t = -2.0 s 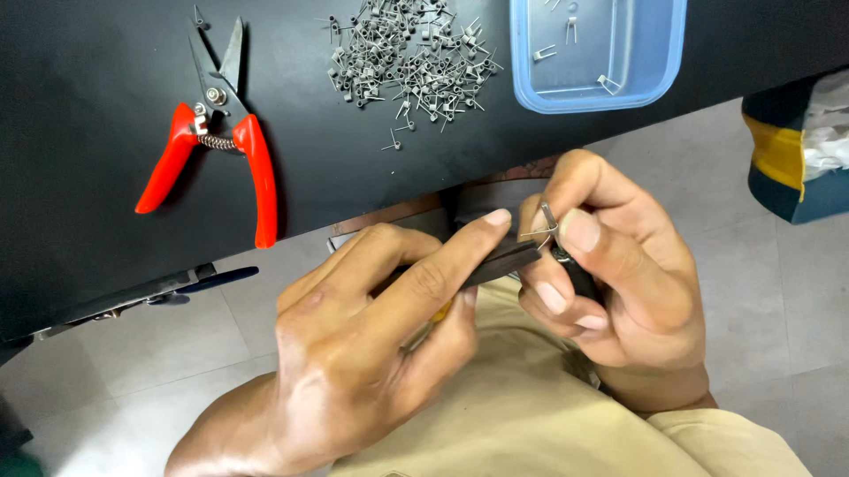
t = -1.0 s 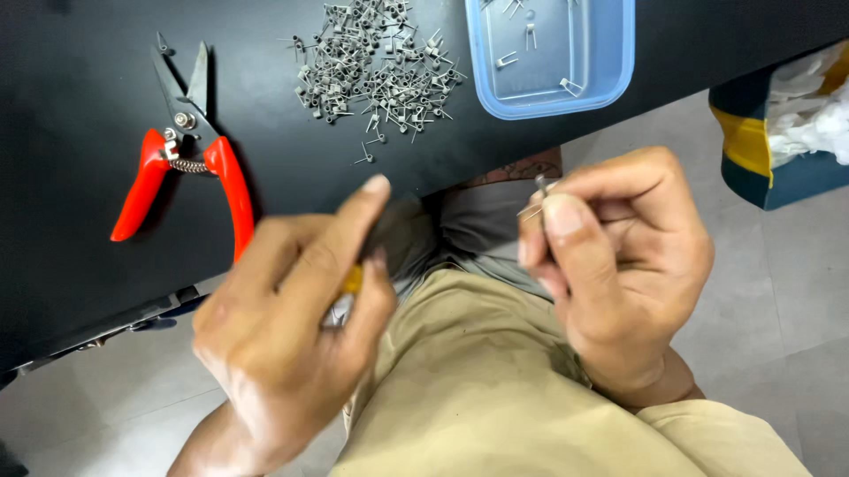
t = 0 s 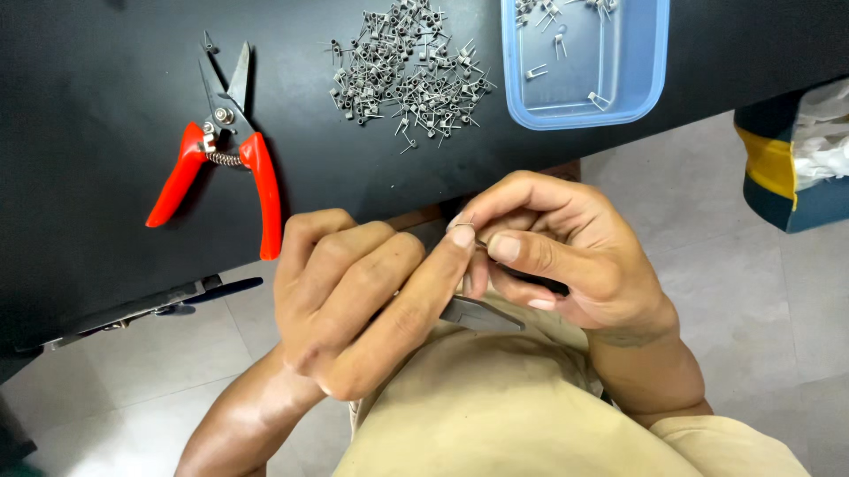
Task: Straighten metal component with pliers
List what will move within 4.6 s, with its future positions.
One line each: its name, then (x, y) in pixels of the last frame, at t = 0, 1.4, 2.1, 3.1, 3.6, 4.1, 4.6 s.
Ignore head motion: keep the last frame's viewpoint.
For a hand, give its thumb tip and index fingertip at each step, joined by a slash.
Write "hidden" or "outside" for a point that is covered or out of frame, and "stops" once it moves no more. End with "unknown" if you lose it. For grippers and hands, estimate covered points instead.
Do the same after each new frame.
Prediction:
yellow and black handled pliers: (458, 310) (451, 277) (463, 270) (461, 268) (455, 262) (379, 180) (365, 208)
black-handled metal rod tool: (511, 266) (542, 248) (549, 248) (548, 237) (560, 222) (602, 134) (455, 204)
small wire coil: (470, 232) (532, 217) (540, 216) (542, 219) (555, 215) hidden hidden
left hand: (456, 259)/(461, 234) (457, 266)/(473, 209) (446, 258)/(482, 212) (447, 248)/(482, 205) (438, 245)/(475, 202) (390, 162)/(394, 133) (426, 190)/(420, 196)
right hand: (498, 242)/(462, 229) (552, 220)/(553, 207) (566, 230)/(557, 214) (560, 212)/(566, 214) (578, 214)/(580, 215) (612, 128)/(606, 71) (469, 204)/(460, 209)

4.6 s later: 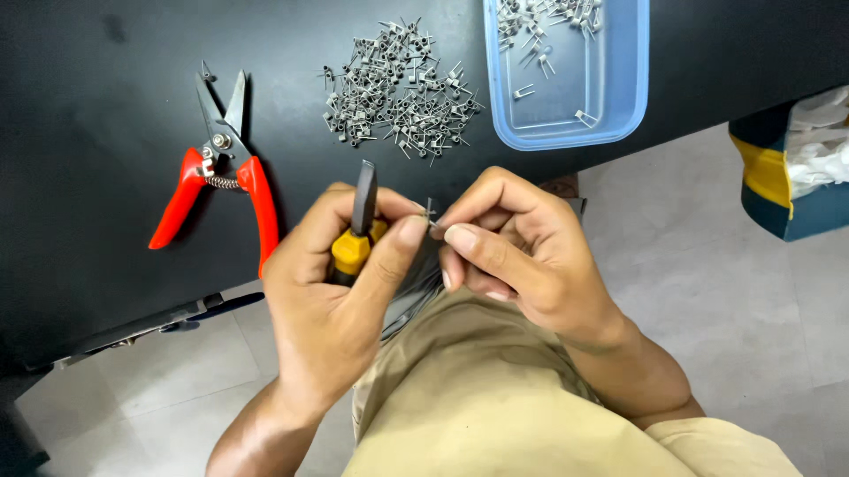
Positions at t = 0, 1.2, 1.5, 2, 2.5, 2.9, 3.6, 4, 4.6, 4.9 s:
yellow and black handled pliers: (356, 238) (419, 291) (436, 301) (432, 297) (459, 289) (453, 308) (448, 295) (169, 234) (213, 326) (443, 376)
red-handled snips: (220, 170) (220, 170) (220, 170) (220, 170) (220, 170) (220, 170) (220, 170) (220, 170) (221, 258) (445, 331)
black-handled metal rod tool: (443, 232) (534, 257) (540, 262) (526, 277) (536, 278) (553, 279) (538, 249) (602, 285) (646, 288) (654, 285)
small wire coil: (428, 217) (493, 223) (509, 234) (509, 239) (528, 247) (540, 250) (533, 243) (613, 260) (670, 254) (680, 258)
left hand: (415, 220)/(409, 226) (446, 287)/(454, 239) (448, 295)/(456, 244) (450, 284)/(454, 241) (443, 272)/(475, 231) (460, 300)/(483, 256) (433, 274)/(459, 235) (265, 219)/(127, 163) (176, 341)/(236, 221) (409, 387)/(468, 285)
right hand: (456, 232)/(449, 236) (510, 240)/(523, 221) (527, 246)/(538, 229) (530, 250)/(518, 238) (555, 260)/(552, 244) (559, 240)/(545, 253) (551, 238)/(557, 241) (633, 275)/(635, 269) (699, 269)/(678, 268) (712, 274)/(671, 267)

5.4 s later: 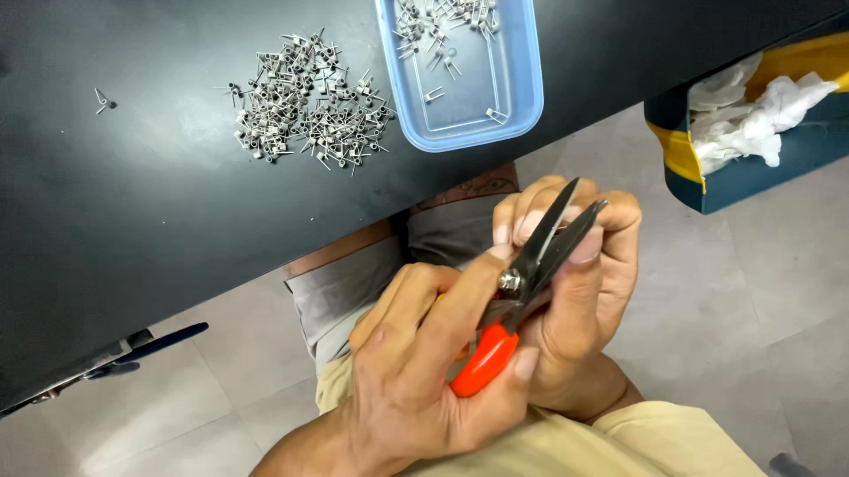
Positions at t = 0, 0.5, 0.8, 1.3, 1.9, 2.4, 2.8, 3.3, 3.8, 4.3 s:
yellow and black handled pliers: (478, 334) (468, 315) (349, 331) (284, 243) (243, 243) (241, 258) (316, 363) (297, 280) (336, 299) (339, 322)
red-handled snips: (504, 305) (498, 289) (366, 298) (118, 197) stops
black-handled metal rod tool: (564, 252) (555, 235) (518, 248) (394, 244) (390, 228) (343, 234) (378, 288) (434, 225) (448, 246) (437, 275)
small wire coil: (560, 231) (551, 218) (546, 211) hidden hidden hidden hidden hidden hidden hidden
small wire coil: hidden hidden hidden hidden hidden hidden (328, 270) (388, 198) (401, 219) (419, 249)
left hand: (529, 346)/(498, 256) (517, 326)/(493, 241) (410, 329)/(353, 249) (292, 229)/(291, 168) (241, 243)/(251, 199) (257, 226)/(256, 218) (333, 288)/(312, 269) (323, 280)/(318, 223) (351, 290)/(342, 232) (357, 303)/(352, 257)
right hand: (586, 235)/(570, 230) (576, 223)/(561, 224) (551, 212)/(554, 209) (393, 256)/(373, 215) (396, 240)/(370, 204) (350, 239)/(316, 209) (371, 270)/(326, 253) (394, 202)/(400, 190) (417, 231)/(426, 206) (437, 249)/(435, 240)

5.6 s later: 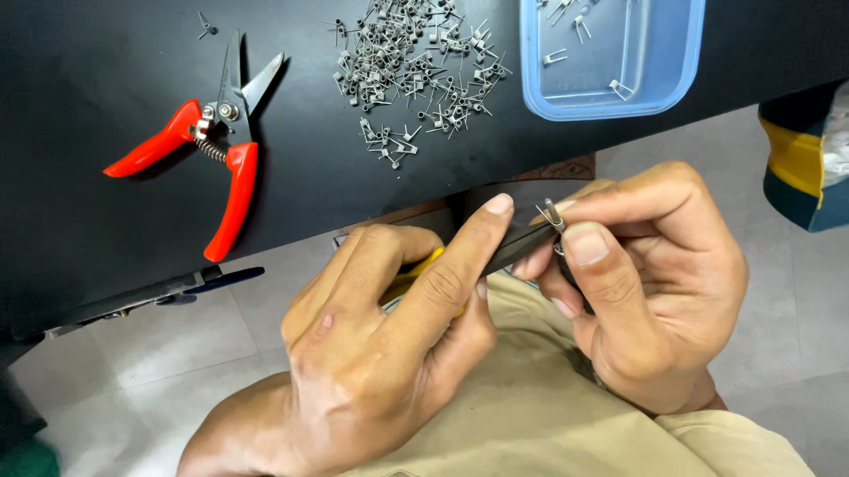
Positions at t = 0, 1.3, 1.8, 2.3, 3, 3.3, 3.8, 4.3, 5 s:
yellow and black handled pliers: (471, 268) (437, 276) (348, 180) (355, 236) (391, 242) (421, 255) (445, 269) (440, 276) (470, 275)
black-handled metal rod tool: (561, 253) (565, 225) (585, 143) (461, 245) (529, 214) (550, 225) (562, 233) (543, 253) (554, 259)
small wire coil: hidden hidden hidden (406, 187) (476, 184) (496, 190) (521, 200) (527, 214) (541, 224)
left hand: (452, 248)/(497, 210) (409, 257)/(456, 212) (363, 168)/(355, 151) (380, 191)/(388, 183) (426, 226)/(428, 189) (429, 236)/(446, 184) (439, 255)/(453, 203) (455, 257)/(459, 206) (450, 254)/(489, 214)
right hand: (583, 229)/(575, 219) (587, 214)/(592, 211) (591, 135)/(617, 54) (449, 211)/(409, 181) (495, 195)/(479, 169) (511, 197)/(516, 176) (540, 208)/(552, 195) (553, 217)/(542, 209) (567, 230)/(563, 220)

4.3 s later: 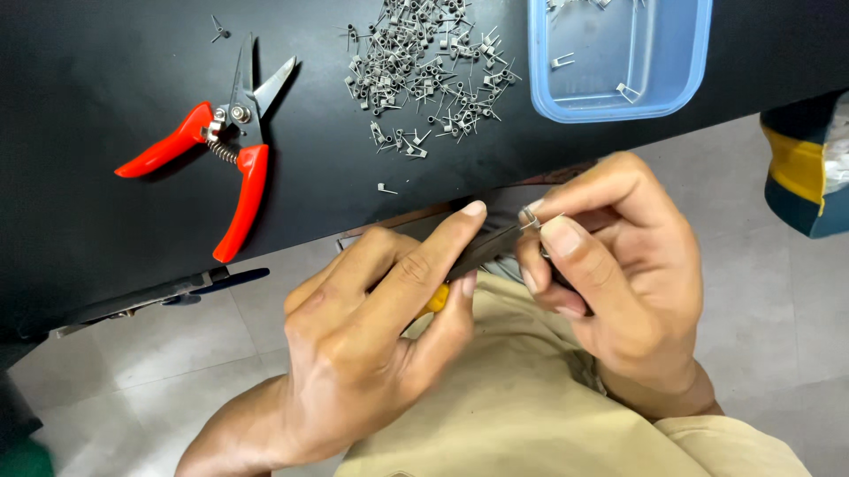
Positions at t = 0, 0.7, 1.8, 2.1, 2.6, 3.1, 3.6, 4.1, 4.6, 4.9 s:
yellow and black handled pliers: (447, 281) (477, 280) (459, 282) (340, 209) (367, 248) (422, 303) (428, 257) (442, 285) stops
black-handled metal rod tool: (549, 260) (560, 266) (555, 235) (642, 162) (453, 237) (507, 262) (555, 230) (565, 244) (559, 274) (556, 248)
small wire coil: (533, 221) (547, 231) (551, 235) hidden hidden hidden hidden hidden hidden hidden
small wire coil: (382, 187) (382, 187) (382, 187) (382, 187) (424, 217) (459, 222) (506, 197) (526, 212) (531, 236) (547, 216)
left hand: (462, 263)/(468, 213) (457, 260)/(498, 221) (446, 262)/(483, 225) (353, 189)/(362, 162) (416, 222)/(400, 215) (461, 250)/(450, 233) (434, 250)/(457, 191) (459, 274)/(473, 216) (457, 275)/(478, 232) (434, 270)/(461, 226)
right hand: (559, 225)/(548, 216) (573, 238)/(569, 227) (575, 233)/(576, 229) (661, 128)/(658, 75) (458, 232)/(429, 217) (500, 238)/(457, 210) (508, 203)/(526, 190) (542, 226)/(559, 210) (557, 237)/(546, 239) (583, 235)/(564, 212)

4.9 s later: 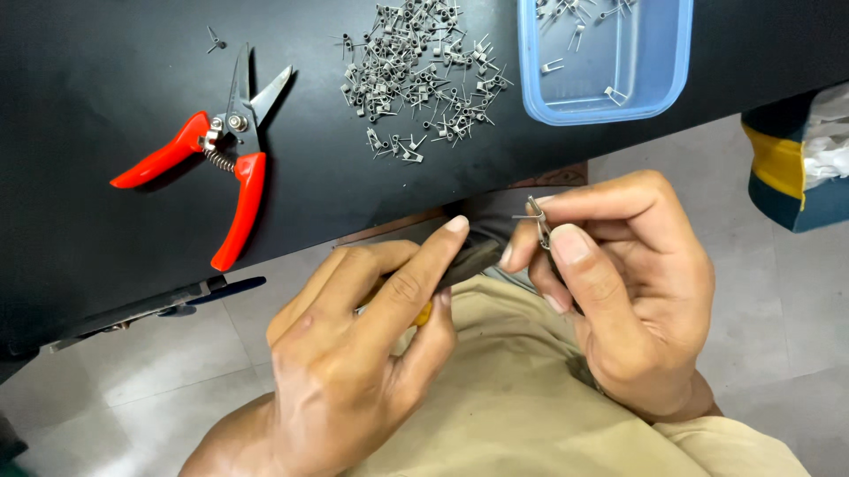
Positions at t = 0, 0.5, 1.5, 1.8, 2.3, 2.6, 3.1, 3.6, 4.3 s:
yellow and black handled pliers: (438, 285) (467, 274) (453, 271) (381, 229) (351, 171) (327, 174) (329, 208) (343, 220) (427, 244)
black-handled metal rod tool: (548, 248) (549, 259) (549, 226) (590, 170) (491, 176) (449, 192) (424, 214) (441, 222) (545, 215)
small wire coil: (539, 217) (539, 228) (546, 224) (588, 172) hidden hidden hidden hidden hidden
small wire coil: hidden hidden hidden hidden hidden hidden (398, 199) (417, 203) (497, 189)
left hand: (430, 272)/(455, 228) (441, 258)/(490, 217) (427, 250)/(468, 211) (390, 207)/(403, 158) (363, 154)/(355, 150) (332, 147)/(338, 139) (377, 199)/(375, 193) (390, 206)/(389, 198) (433, 237)/(451, 181)
right hand: (573, 234)/(554, 213) (562, 239)/(560, 229) (564, 219)/(571, 220) (609, 170)/(611, 182) (501, 183)/(478, 155) (460, 195)/(426, 171) (436, 213)/(397, 174) (458, 225)/(426, 197) (508, 194)/(520, 177)

